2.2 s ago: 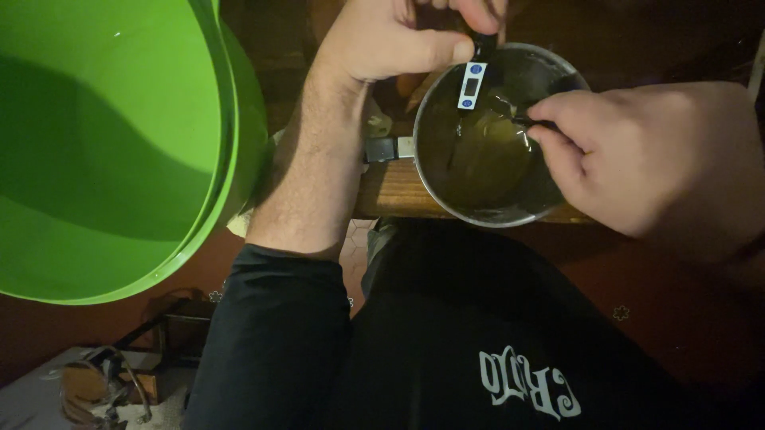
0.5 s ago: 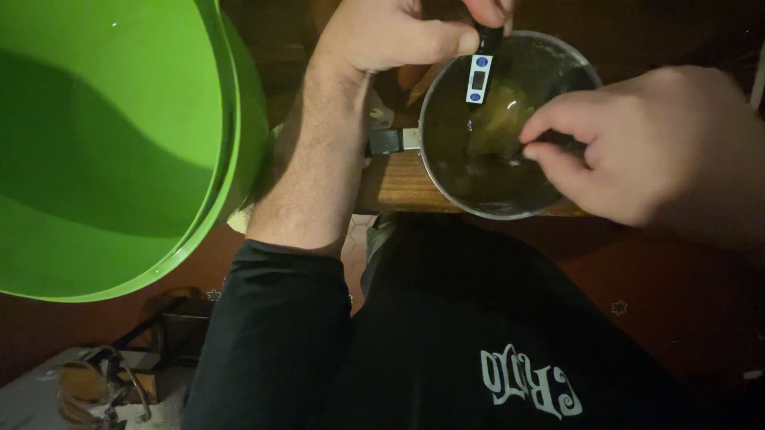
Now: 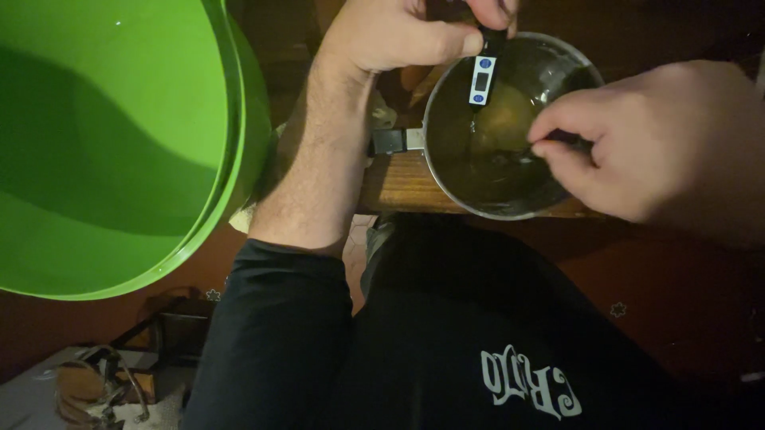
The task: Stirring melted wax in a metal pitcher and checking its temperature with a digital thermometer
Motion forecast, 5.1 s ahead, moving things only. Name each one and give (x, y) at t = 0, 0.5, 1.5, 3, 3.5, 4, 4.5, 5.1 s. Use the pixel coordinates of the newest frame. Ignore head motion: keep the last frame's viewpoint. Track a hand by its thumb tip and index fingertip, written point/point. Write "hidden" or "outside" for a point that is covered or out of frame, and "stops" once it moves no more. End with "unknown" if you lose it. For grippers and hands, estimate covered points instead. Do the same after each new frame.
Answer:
digital probe thermometer: (482, 82) (481, 83) (465, 85) hidden (455, 76) (464, 81) (468, 83) (474, 86)
metal spoon with dark handle: (530, 152) (537, 146) (517, 182) (509, 156) (511, 161) (514, 116) (530, 101) (506, 118)
right hand: (549, 139)/(540, 135) (554, 135)/(543, 135) (540, 180)/(521, 170) (537, 149)/(508, 151) (539, 151)/(515, 149) (532, 120)/(518, 105) (547, 106)/(538, 95) (518, 122)/(506, 111)

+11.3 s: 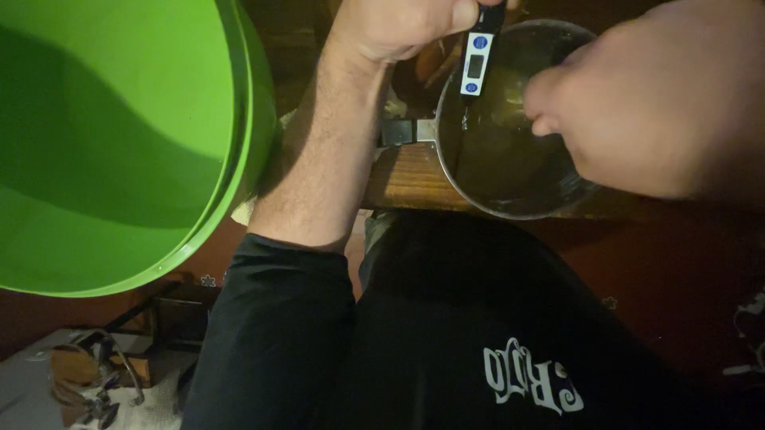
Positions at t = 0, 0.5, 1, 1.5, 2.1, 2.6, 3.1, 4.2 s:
digital probe thermometer: hidden hidden (465, 62) (456, 38) (451, 17) (450, 20) (447, 51) (484, 69)
metal spoon with dark handle: hidden (566, 104) (586, 102) (504, 104) (507, 139) (509, 162) (504, 162) (527, 113)
right hand: (577, 125)/(564, 131) (613, 80)/(592, 73) (650, 89)/(637, 74) (527, 141)/(511, 114) (572, 135)/(567, 144) (556, 194)/(516, 155) (566, 165)/(522, 153) (562, 141)/(551, 148)

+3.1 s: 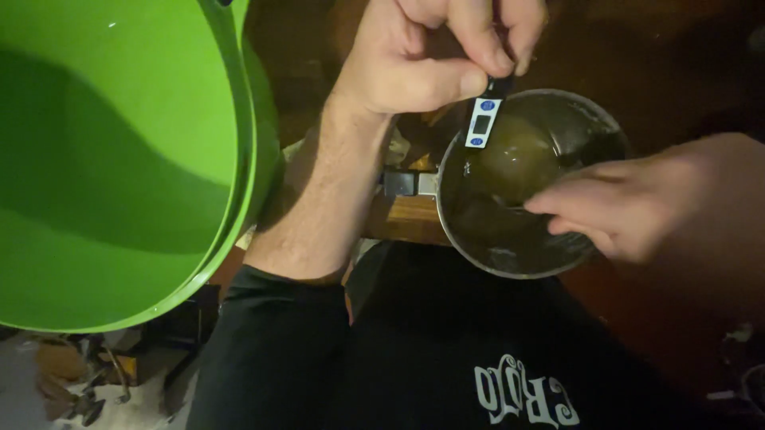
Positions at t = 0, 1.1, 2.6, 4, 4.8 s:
digital probe thermometer: (482, 124) (516, 136) (450, 268) (472, 239) (468, 223)
metal spoon with dark handle: (521, 208) (553, 173) hidden (580, 207) (572, 203)
left hand: (485, 85)/(496, 71) (522, 94)/(536, 98) (427, 293)/(423, 277) (438, 259)/(431, 233) (435, 234)/(433, 215)
right hand: (586, 219)/(540, 201) (588, 205)/(575, 209) (545, 178)/(556, 184) (604, 226)/(598, 224) (600, 222)/(600, 232)

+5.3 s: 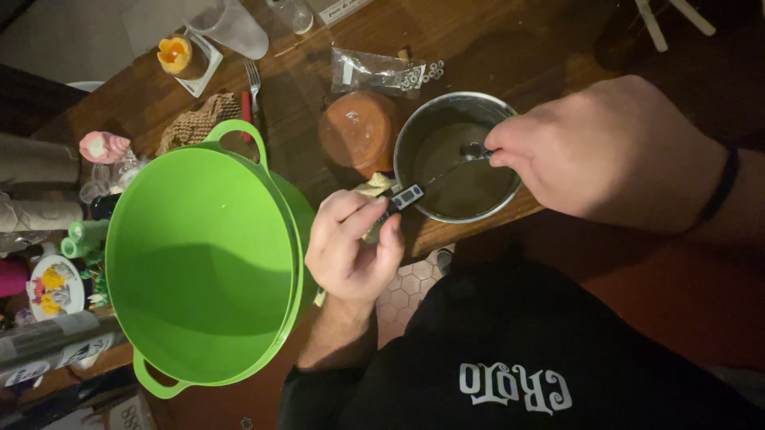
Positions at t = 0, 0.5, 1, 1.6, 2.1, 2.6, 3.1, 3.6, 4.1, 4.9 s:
digital probe thermometer: (406, 197) (407, 196) (403, 196) (378, 198) (378, 208) (386, 206) (390, 197) stops
metal spoon with dark handle: (483, 153) (481, 159) (481, 166) (477, 173) (479, 165) (479, 158) (460, 156) (440, 154) hidden hidden
left hand: (392, 216)/(381, 204) (392, 211)/(381, 200) (387, 213)/(379, 201) (359, 213)/(354, 201) (356, 220)/(356, 210) (362, 216)/(363, 206) (367, 208)/(367, 199) (367, 206)/(367, 198) (362, 207)/(363, 198) (364, 202)/(364, 191)
right hand: (502, 158)/(514, 159) (501, 163)/(511, 168) (500, 171)/(520, 178) (489, 154)/(499, 163) (497, 144)/(494, 156) (493, 138)/(493, 147) (483, 139)/(488, 150) (470, 142)/(469, 150) (452, 155)/(461, 165) (466, 140)/(475, 150)

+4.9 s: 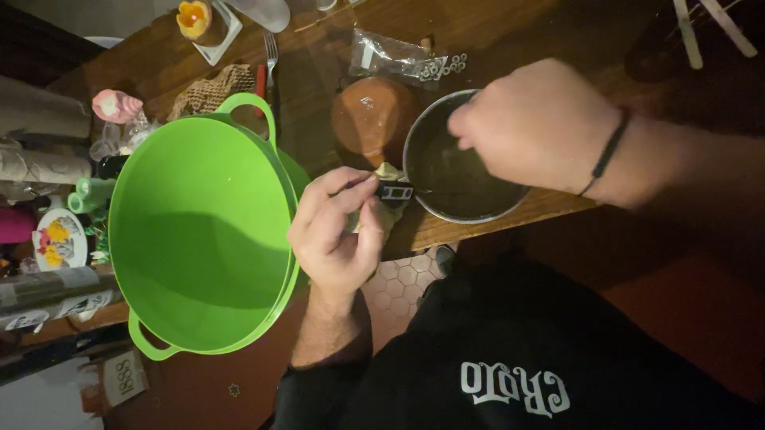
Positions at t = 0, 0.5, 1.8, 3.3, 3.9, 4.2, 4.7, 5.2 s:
digital probe thermometer: (397, 192) (409, 182) (429, 171) (454, 175) (474, 172) (478, 173) (497, 153) (492, 136)
dark glass jar with popsicle-stick wick holder: (703, 36) (703, 36) (703, 36) (703, 36) (704, 36) (680, 33) (652, 51) (640, 54)
left hand: (371, 197)/(373, 186) (379, 184)/(386, 172) (421, 183)/(418, 154) (457, 187)/(464, 160) (468, 185)/(472, 161) (475, 181)/(478, 157) (500, 157)/(502, 133) (493, 141)/(494, 116)
right hand: (481, 144)/(489, 155) (467, 156)/(478, 167) (517, 143)/(493, 116) (656, 169)/(640, 148) (693, 98)/(743, 34) (678, 108)/(699, 46) (649, 141)/(657, 83) (628, 176)/(610, 150)

